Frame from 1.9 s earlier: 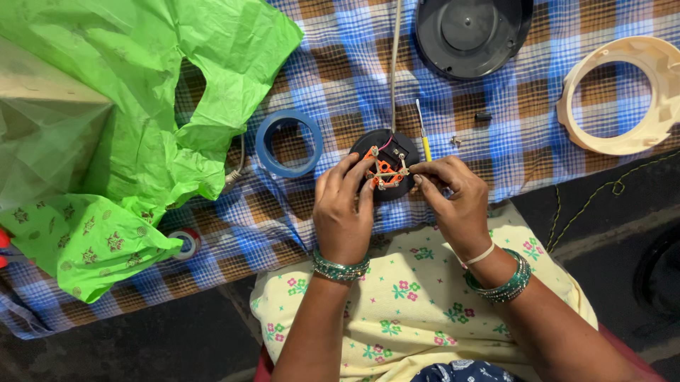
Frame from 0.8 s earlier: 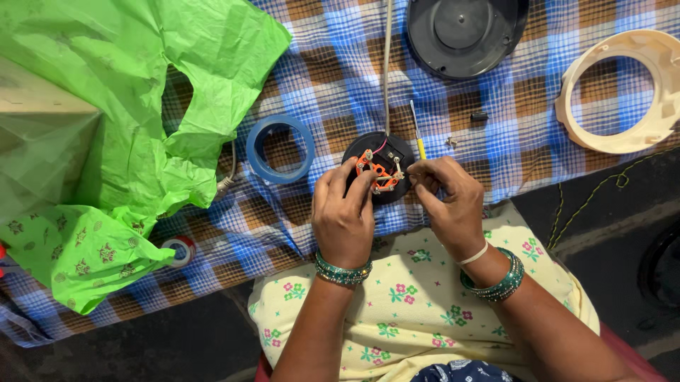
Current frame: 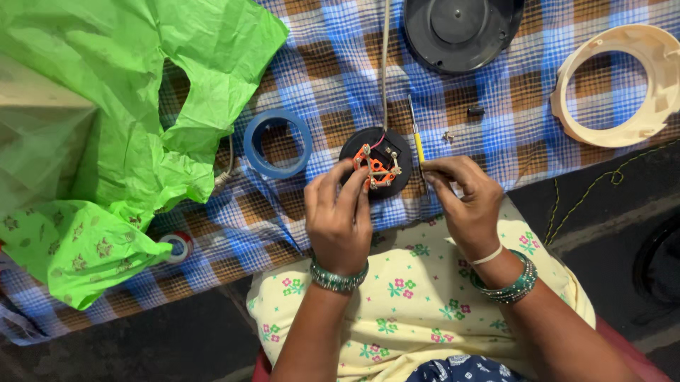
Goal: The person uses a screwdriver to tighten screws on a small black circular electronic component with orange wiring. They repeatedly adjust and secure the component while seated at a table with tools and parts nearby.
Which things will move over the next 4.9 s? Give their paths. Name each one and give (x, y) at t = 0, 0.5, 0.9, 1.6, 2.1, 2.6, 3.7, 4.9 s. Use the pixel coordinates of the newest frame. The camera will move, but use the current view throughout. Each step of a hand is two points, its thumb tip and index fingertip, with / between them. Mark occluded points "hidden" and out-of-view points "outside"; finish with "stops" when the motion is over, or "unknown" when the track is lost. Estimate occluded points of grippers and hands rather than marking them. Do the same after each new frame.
small yellow screwdriver: (419, 145) (419, 145) (419, 145) (417, 135) (435, 201) (413, 198) (401, 199) (401, 201)
left hand: (362, 188)/(362, 169) (399, 206)/(411, 208) (376, 195)/(382, 195) (374, 192)/(371, 186) (379, 189)/(372, 184) (379, 189)/(373, 184) (385, 195)/(381, 186) (400, 180)/(397, 177)
right hand: (431, 177)/(426, 164) (420, 217)/(415, 204) (427, 164)/(435, 163) (417, 141)/(435, 143) (435, 203)/(436, 196) (415, 204)/(418, 196) (403, 204)/(404, 197) (403, 205)/(407, 199)

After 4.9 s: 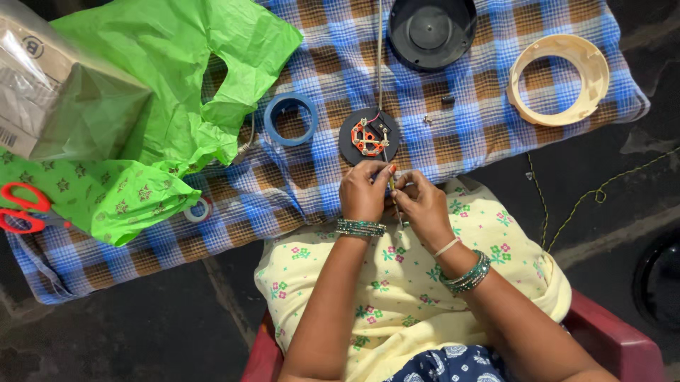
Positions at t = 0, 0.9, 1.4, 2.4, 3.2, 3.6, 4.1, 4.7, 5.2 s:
small yellow screwdriver: (392, 183) (393, 189) (393, 189) (354, 165) (354, 161) stops
left hand: (390, 167)/(387, 167) (389, 161)/(391, 165) (390, 161)/(391, 166) (356, 164)/(356, 142) (361, 161)/(359, 137) stops
right hand: (394, 191)/(397, 187) (399, 176)/(402, 166) (395, 171)/(397, 161) (392, 140)/(393, 134) (387, 138)/(392, 134) (388, 140)/(394, 136) (390, 136)/(392, 128) stops

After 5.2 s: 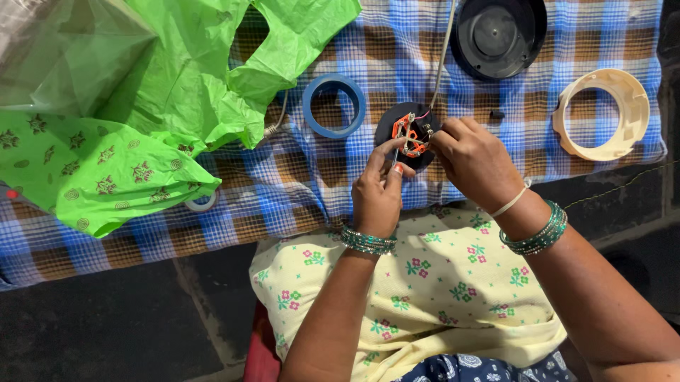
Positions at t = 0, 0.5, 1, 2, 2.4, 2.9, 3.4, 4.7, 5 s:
small yellow screwdriver: (394, 167) (394, 166) (394, 166) (394, 165) (393, 165) (393, 165) (380, 163) (367, 154) (367, 153)
left hand: (399, 167)/(403, 138) (399, 165)/(402, 139) (397, 168)/(401, 141) (397, 165)/(400, 137) (397, 166)/(401, 137) (398, 166)/(400, 138) (383, 164)/(376, 132) (382, 148)/(375, 161) (378, 146)/(374, 151)
right hand: (433, 151)/(437, 144) (432, 149)/(440, 145) (435, 149)/(436, 142) (436, 149)/(438, 143) (434, 150)/(436, 142) (432, 148)/(439, 142) (448, 142)/(453, 139) (444, 157)/(441, 128) (439, 158)/(440, 130)

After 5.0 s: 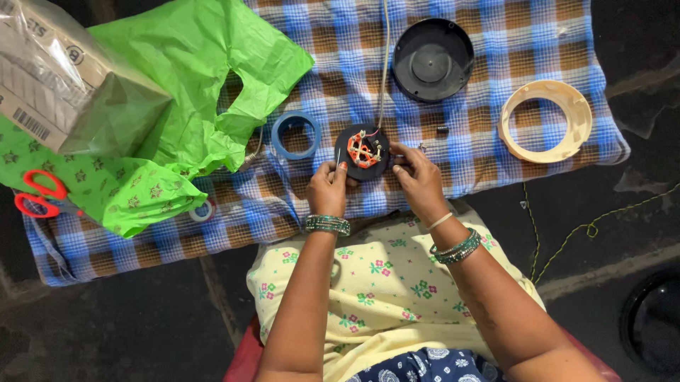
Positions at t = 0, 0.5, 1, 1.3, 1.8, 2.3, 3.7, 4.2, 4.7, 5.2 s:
black circular component with orange wiring: (362, 152) (365, 154) (367, 158) (366, 153) (338, 142) (362, 148) (365, 164) (368, 158) (366, 163) (365, 162)
small yellow screwdriver: (336, 170) (337, 181) (337, 192) (337, 192) (330, 177) hidden (340, 198) (353, 187) (350, 196) (346, 189)
left hand: (344, 163)/(343, 168) (338, 159)/(347, 169) (340, 168)/(345, 177) (337, 168)/(341, 175) (340, 165)/(335, 170) (355, 175)/(349, 160) (350, 187)/(352, 206) (363, 175)/(359, 159) (360, 182)/(360, 172) (355, 177)/(352, 164)
right hand: (395, 168)/(392, 144) (415, 171)/(412, 152) (423, 173)/(418, 158) (423, 171)/(418, 158) (422, 171)/(417, 159) (419, 175)/(412, 165) (412, 154)/(413, 148) (402, 174)/(399, 168) (397, 168)/(395, 159) (389, 171)/(388, 162)

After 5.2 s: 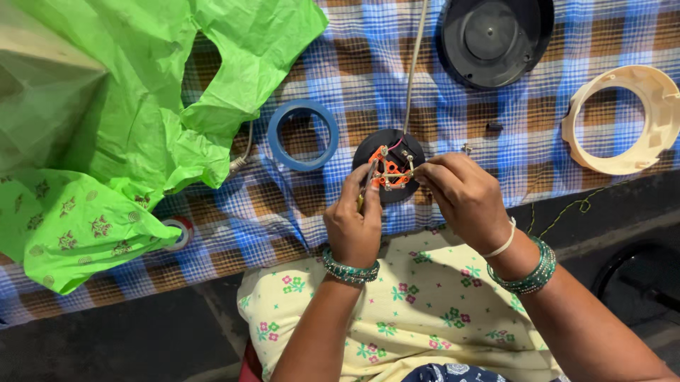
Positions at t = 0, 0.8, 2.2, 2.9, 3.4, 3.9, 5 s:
small yellow screwdriver: (361, 197) (368, 191) (370, 188) (371, 188) (370, 189) (356, 193) (415, 219)
left hand: (373, 182)/(369, 164) (378, 177)/(367, 147) (381, 174)/(371, 144) (380, 175)/(370, 145) (380, 175)/(370, 145) (364, 186)/(367, 168) (417, 220)/(415, 210)
right hand: (421, 180)/(421, 170) (417, 172)/(423, 167) (414, 156)/(432, 166) (415, 171)/(416, 162) (420, 166)/(429, 163) (444, 175)/(437, 171) (446, 191)/(444, 180)

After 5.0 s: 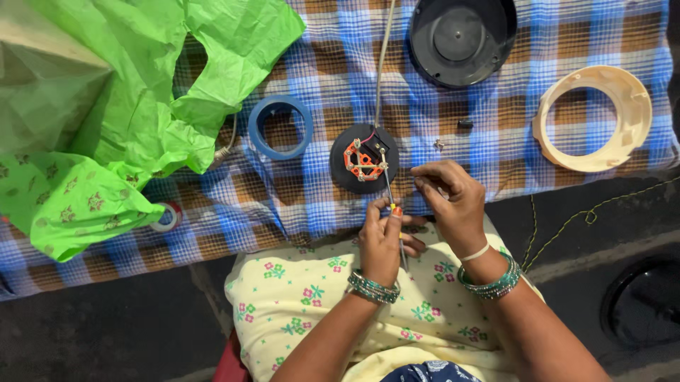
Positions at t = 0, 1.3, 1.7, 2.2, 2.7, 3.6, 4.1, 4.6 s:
small yellow screwdriver: (394, 211) (402, 219) (399, 215) (398, 216) (396, 214) (400, 202) (400, 199) (403, 197)
left hand: (396, 212)/(396, 203) (414, 222)/(406, 215) (407, 218)/(401, 208) (402, 217)/(404, 207) (401, 219)/(401, 205) (406, 207)/(409, 194) (405, 202)/(409, 187) (408, 202)/(410, 189)
right hand: (421, 183)/(418, 172) (407, 181)/(404, 169) (401, 183)/(397, 172) (402, 179)/(398, 169) (399, 174)/(397, 164) (390, 170)/(385, 158) (384, 164)/(390, 154) (386, 163)/(388, 155)

